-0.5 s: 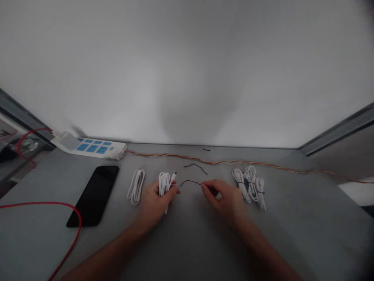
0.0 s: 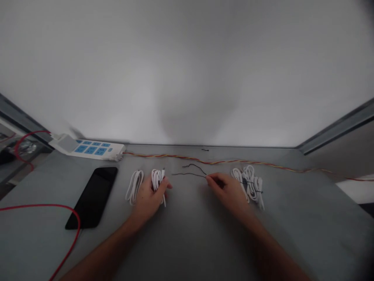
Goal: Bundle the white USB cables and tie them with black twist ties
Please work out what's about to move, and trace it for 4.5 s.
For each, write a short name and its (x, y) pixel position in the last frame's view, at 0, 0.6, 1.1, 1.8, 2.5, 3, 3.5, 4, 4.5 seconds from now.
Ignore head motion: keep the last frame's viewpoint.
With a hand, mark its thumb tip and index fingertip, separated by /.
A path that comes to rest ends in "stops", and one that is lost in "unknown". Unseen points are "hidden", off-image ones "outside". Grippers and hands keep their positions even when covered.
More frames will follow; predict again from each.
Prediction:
coiled white USB cable: (158, 183) (150, 185) (143, 188) stops
coiled white USB cable: (239, 180) (240, 183) (216, 181) (182, 195) (186, 207) (182, 196) (177, 202) (179, 201) (167, 188)
black twist tie: (190, 174) (197, 170) stops
black twist tie: (240, 182) (239, 182) (220, 186) (187, 193) (190, 203) (186, 196) (188, 195) (192, 192) (188, 187)
left hand: (168, 180)/(168, 181) (153, 180)/(158, 168) (172, 191)/(180, 187) (186, 194)/(188, 194) (188, 199)/(192, 193) (185, 195)/(185, 190) (175, 185)/(195, 189) (191, 219)/(182, 174) (177, 186)/(174, 194)
right hand: (208, 177)/(206, 180) (237, 170)/(236, 170) (219, 185)/(214, 170) (193, 196)/(190, 193) (194, 200)/(194, 207) (192, 195)/(190, 199) (193, 200)/(193, 204) (195, 194)/(196, 199) (200, 189)/(200, 194)

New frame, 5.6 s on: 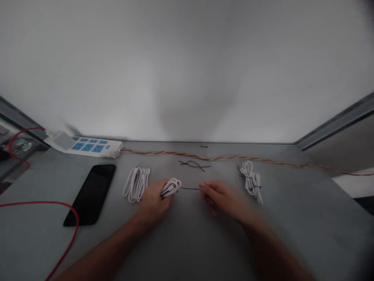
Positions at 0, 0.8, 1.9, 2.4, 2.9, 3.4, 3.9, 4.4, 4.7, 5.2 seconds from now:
coiled white USB cable: (171, 188) (165, 183) (165, 181) (165, 179) (156, 183) (144, 188) stops
coiled white USB cable: (248, 178) (248, 178) (248, 178) (248, 173) (243, 178) (185, 197) (182, 195) (183, 191) (176, 191) (163, 183)
black twist tie: (191, 188) (186, 185) (196, 169) (195, 163) stops
black twist tie: (248, 177) (248, 177) (248, 177) (228, 183) (207, 189) (187, 196) (187, 192) (187, 193) (187, 190) (188, 183)
left hand: (172, 189)/(175, 189) (174, 183)/(172, 191) (171, 182)/(170, 177) (164, 181)/(166, 170) (158, 178)/(165, 171) (189, 192)/(192, 185) (186, 189)/(189, 187) (187, 195)/(186, 184) (176, 186)/(184, 178) (179, 185)/(175, 184)
right hand: (199, 184)/(201, 200) (199, 186)/(195, 183) (204, 174)/(202, 177) (240, 171)/(239, 166) (240, 171)/(237, 173) (191, 197)/(189, 197) (191, 195)/(187, 197) (192, 190)/(191, 193) (195, 186)/(196, 192) (199, 182)/(199, 186)

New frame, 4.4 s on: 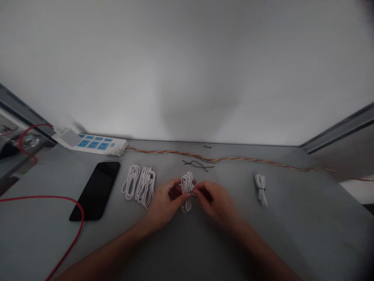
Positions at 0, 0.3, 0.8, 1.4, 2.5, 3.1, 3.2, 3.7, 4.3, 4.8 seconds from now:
coiled white USB cable: (187, 190) (181, 190) (168, 181) (161, 178) (164, 182) (170, 178) (173, 180) (169, 177) (160, 179) (160, 179)
coiled white USB cable: (261, 190) (261, 190) (261, 190) (261, 190) (261, 190) (261, 190) (261, 190) (258, 180) (203, 193) (193, 187)
black twist tie: (191, 193) (191, 190) (192, 182) (189, 184) (188, 189) (200, 168) (202, 167) stops
black twist tie: (262, 189) (262, 189) (262, 189) (262, 189) (262, 189) (262, 189) (262, 189) hidden hidden (192, 186)
left hand: (190, 194)/(190, 183) (180, 185)/(188, 178) (183, 184)/(179, 183) (177, 180)/(173, 179) (178, 181)/(178, 181) (176, 185)/(169, 162) (176, 187)/(173, 163) (168, 182)/(173, 167) (186, 194)/(189, 183) (193, 194)/(196, 187)
right hand: (195, 190)/(194, 193) (199, 186)/(199, 192) (203, 182)/(202, 186) (201, 186)/(201, 190) (196, 195)/(194, 199) (211, 170)/(209, 169) (215, 166)/(214, 163) (250, 180)/(255, 168) (199, 184)/(202, 175) (199, 182)/(201, 178)

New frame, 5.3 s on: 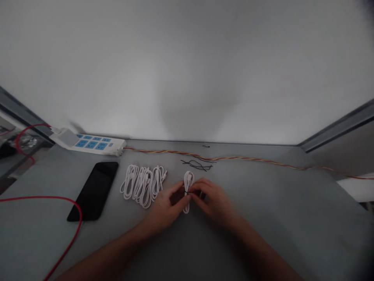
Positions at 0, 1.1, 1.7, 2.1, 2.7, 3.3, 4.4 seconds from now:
coiled white USB cable: (188, 190) (171, 185) (168, 185) (176, 187) (186, 190) (191, 185) (190, 182)
black twist tie: (188, 193) (188, 189) (190, 187) (209, 169) (211, 173) stops
left hand: (191, 196)/(195, 184) (183, 187)/(182, 187) (181, 183)/(182, 189) (186, 192)/(184, 180) (192, 199)/(190, 184) (178, 182)/(177, 178) (172, 182)/(174, 177)
right hand: (192, 193)/(188, 193) (193, 193)/(193, 194) (196, 187)/(198, 191) (214, 169)/(214, 169) (190, 191)/(188, 189) (212, 171)/(209, 172) (210, 184)/(205, 182)

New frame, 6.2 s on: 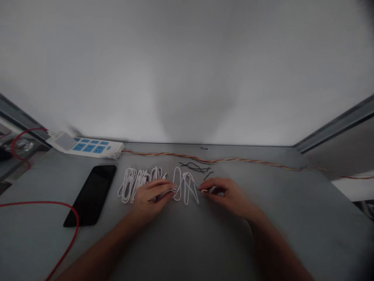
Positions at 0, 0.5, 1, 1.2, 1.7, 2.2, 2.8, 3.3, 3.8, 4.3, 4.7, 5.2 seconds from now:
coiled white USB cable: (186, 186) (186, 186) (186, 186) (186, 186) (185, 187) (185, 192) (187, 187) (186, 186) (190, 182) (191, 179) (191, 182) (188, 179)
left hand: (173, 191)/(177, 188) (173, 192)/(177, 189) (173, 192)/(176, 189) (172, 190)/(175, 186) (167, 185)/(170, 180) (176, 202)/(173, 188) (174, 203)/(174, 193) (184, 202)/(170, 197) (182, 199)/(166, 187) (179, 195)/(164, 192) (182, 199)/(166, 193) (180, 192)/(177, 188)
right hand: (203, 193)/(199, 191) (203, 193)/(199, 192) (204, 193)/(199, 192) (203, 191)/(198, 190) (203, 180)/(204, 186) (195, 198)/(199, 191) (189, 194)/(195, 186) (185, 194)/(190, 188) (195, 183)/(210, 182) (197, 185)/(211, 182) (195, 192)/(211, 184) (205, 180)/(211, 183)

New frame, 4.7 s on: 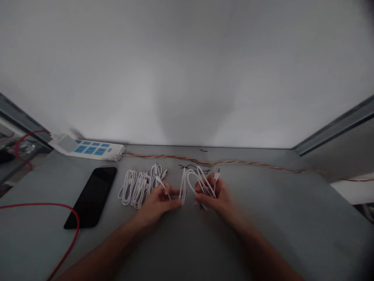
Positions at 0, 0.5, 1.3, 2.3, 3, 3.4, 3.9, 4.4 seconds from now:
coiled white USB cable: (191, 183) (188, 181) (184, 183) (185, 184) (188, 180) (187, 181) (185, 183) (182, 182)
left hand: (182, 201)/(167, 195) (180, 193)/(177, 190) (181, 192)/(167, 193) (165, 178)/(169, 183) (182, 192)/(179, 181) (184, 195)/(179, 184) (185, 197)/(173, 197) (185, 194)/(168, 195)
right hand: (195, 194)/(211, 186) (204, 182)/(211, 184) (189, 190)/(204, 187) (189, 188)/(204, 186) (196, 182)/(209, 183) (194, 183)/(208, 185) (190, 188)/(203, 188) (191, 188)/(207, 187)

